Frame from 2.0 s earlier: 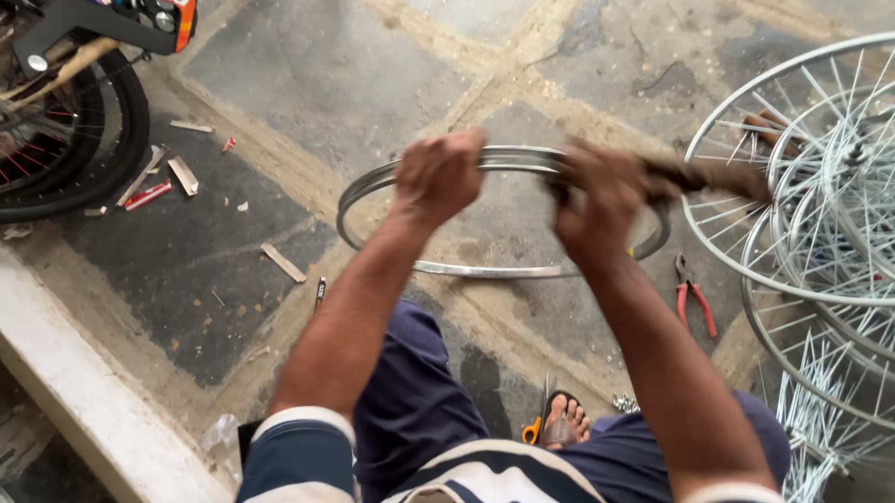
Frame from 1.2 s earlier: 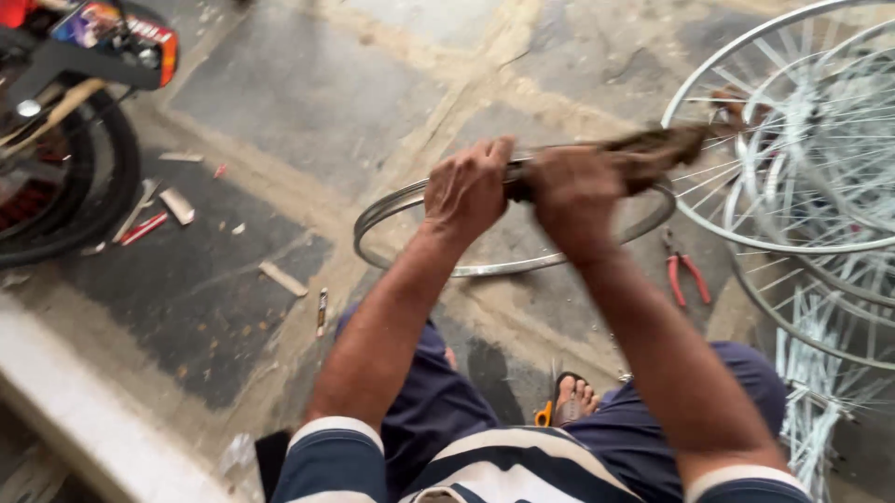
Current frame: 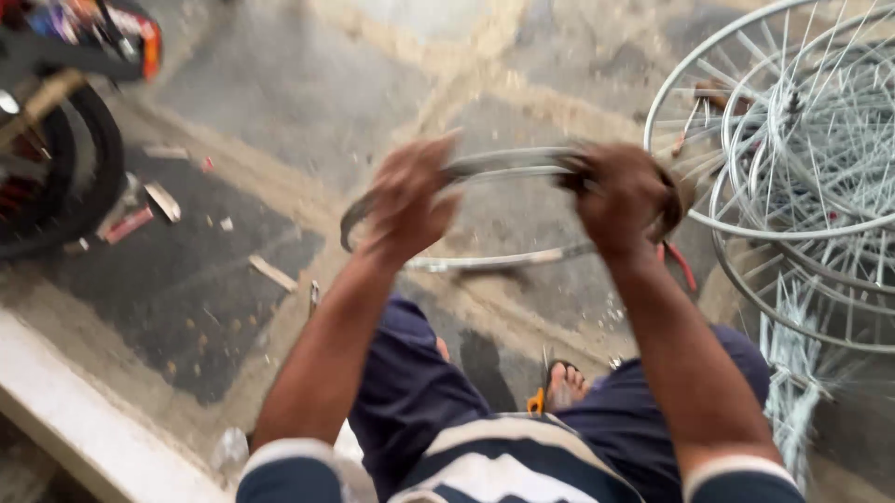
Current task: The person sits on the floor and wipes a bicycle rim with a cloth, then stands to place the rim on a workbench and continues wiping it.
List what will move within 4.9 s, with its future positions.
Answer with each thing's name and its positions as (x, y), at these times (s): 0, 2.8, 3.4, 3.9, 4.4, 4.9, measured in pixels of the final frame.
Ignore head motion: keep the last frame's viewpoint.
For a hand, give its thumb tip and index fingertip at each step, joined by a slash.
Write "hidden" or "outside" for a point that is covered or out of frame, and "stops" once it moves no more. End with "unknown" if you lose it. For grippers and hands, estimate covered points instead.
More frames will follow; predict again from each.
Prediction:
bare silver bicycle rim: (506, 210) (516, 201) (503, 212) (477, 194) (457, 201) (457, 195)
dirty brown cloth: (636, 184) (581, 168) (635, 190) (605, 276) (484, 294) (499, 310)
right hand: (561, 176)/(584, 167) (609, 152)/(611, 153) (630, 183)/(644, 190) (614, 261)/(610, 238) (519, 301)/(513, 310) (510, 253)/(503, 247)

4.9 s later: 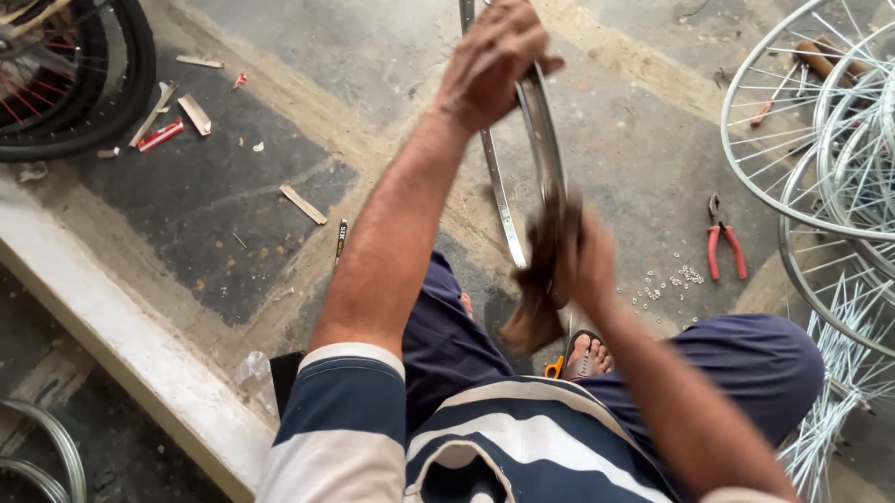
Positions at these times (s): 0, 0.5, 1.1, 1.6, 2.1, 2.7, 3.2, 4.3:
bare silver bicycle rim: (517, 147) (538, 170) (533, 161) (526, 142) (525, 119) (513, 142) (520, 135) (513, 124)
dirty brown cloth: hidden (482, 293) (544, 362) hidden hidden hidden outside (516, 380)
left hand: (560, 62)/(530, 62) (577, 74)/(564, 61) (576, 67)/(554, 52) (558, 92)/(540, 78) (554, 103)/(532, 96) (528, 75)/(506, 67) (539, 93)/(528, 80) (542, 95)/(526, 96)
right hand: (566, 218)/(558, 211) (580, 196)/(566, 197) (568, 245)/(561, 237) (552, 231)/(552, 212) (546, 218)/(538, 217) (543, 247)/(538, 246) (548, 243)/(545, 232) (529, 269)/(527, 264)

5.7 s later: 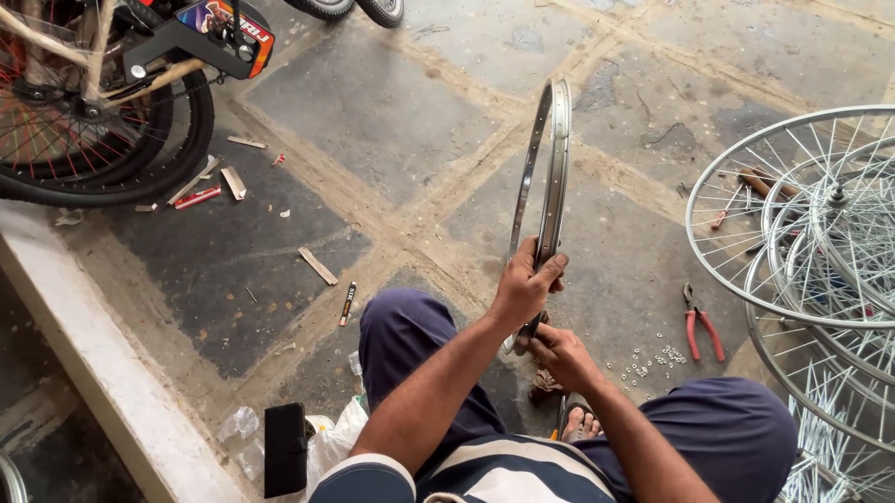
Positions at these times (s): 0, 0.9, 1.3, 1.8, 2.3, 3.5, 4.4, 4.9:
bare silver bicycle rim: (541, 212) (532, 213) (529, 216) (530, 212) (522, 217) (571, 101) outside hidden
left hand: (563, 256)/(555, 258) (551, 263)/(543, 255) (551, 258)/(544, 255) (547, 260)/(547, 261) (527, 262)/(524, 241) (446, 325)/(441, 305) (486, 217)/(471, 208) (710, 212)/(682, 201)
right hand: (528, 345)/(524, 346) (514, 354)/(518, 353) (504, 361)/(510, 351) (521, 335)/(522, 340) (537, 301)/(534, 302) (567, 118)/(578, 102) outside unknown

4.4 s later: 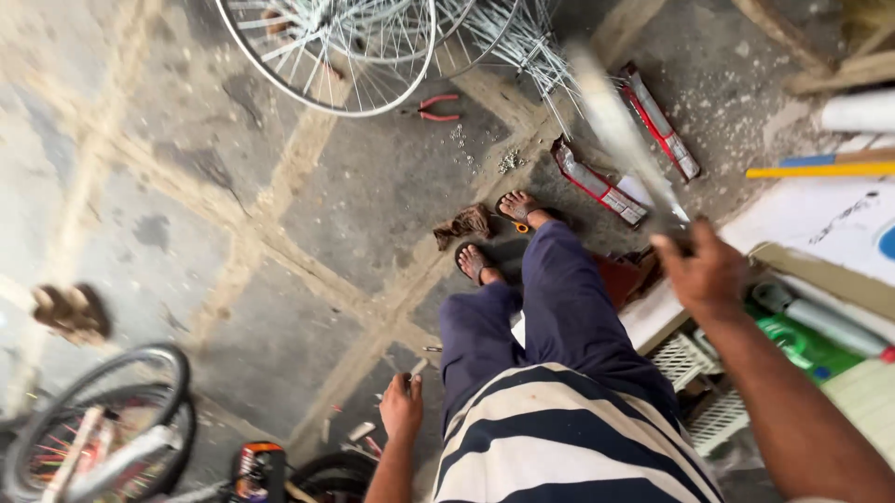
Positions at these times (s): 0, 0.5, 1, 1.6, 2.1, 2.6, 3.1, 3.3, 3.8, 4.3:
bare silver bicycle rim: (629, 147) (855, 212) outside outside outside outside outside outside outside outside
left hand: (418, 375)/(409, 376) (407, 280)/(394, 278) (561, 50)/(541, 43) outside outside outside outside outside outside outside
right hand: (653, 239)/(684, 237) (864, 309)/(873, 327) outside (842, 137)/(834, 139) (797, 104)/(764, 110) (798, 97)/(775, 93) (817, 95)/(778, 103) (837, 102)/(800, 120) (803, 105)/(772, 107) (841, 94)/(801, 102)

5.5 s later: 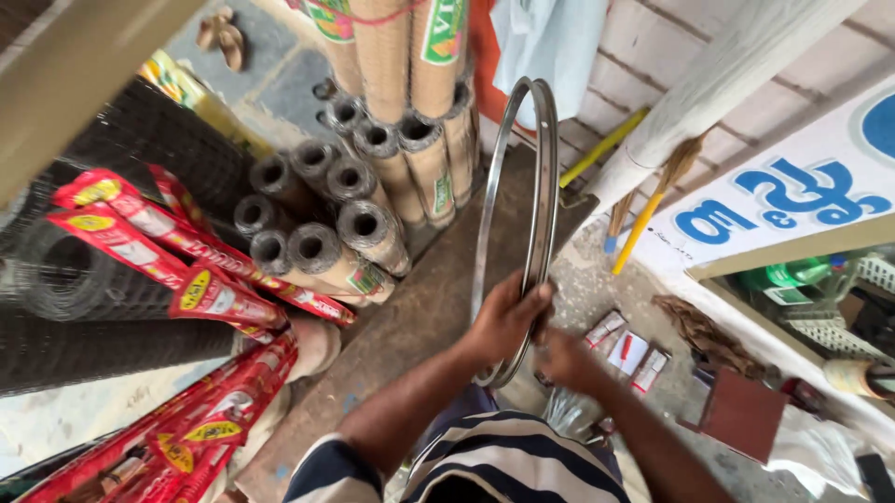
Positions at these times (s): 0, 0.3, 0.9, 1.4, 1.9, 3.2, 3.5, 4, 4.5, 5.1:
bare silver bicycle rim: (515, 235) (509, 229) (508, 217) (500, 220) (506, 227) (495, 297) (495, 298) (495, 293) stops
left hand: (547, 289)/(548, 297) (543, 217)/(543, 228) (537, 259)/(529, 257) (512, 293)/(517, 275) (529, 313)/(522, 303) (415, 229)/(400, 234) (420, 230)/(403, 241) (419, 231)/(406, 241) (422, 231)/(407, 241) (420, 236)/(404, 248)
right hand: (535, 355)/(532, 331) (490, 384)/(487, 369) (488, 368)/(493, 356) (498, 347)/(508, 352) (550, 274)/(555, 256) (581, 348)/(582, 361) (583, 353)/(583, 369) (578, 340)/(587, 355) (590, 336)/(592, 354) (581, 315)/(594, 332)

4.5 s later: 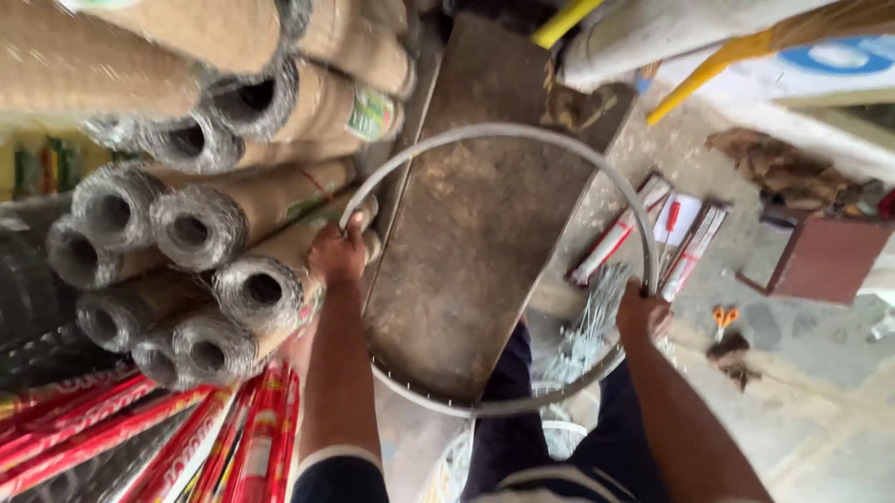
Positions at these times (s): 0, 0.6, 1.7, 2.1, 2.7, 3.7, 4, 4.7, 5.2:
bare silver bicycle rim: (498, 270) (500, 268) (497, 282) (516, 283) (534, 460) (502, 467) (483, 460) (502, 447) (500, 436)
left hand: (359, 217)/(345, 234) (361, 221)/(348, 240) (359, 216)/(342, 229) (426, 266)/(415, 248) outside outside outside outside outside
right hand: (635, 279)/(640, 296) (620, 263)/(640, 275) (610, 298)/(641, 314) (663, 326)/(659, 342) (588, 412)/(577, 366) outside/(539, 500) outside/(518, 490) outside/(525, 484) outside/(511, 487)

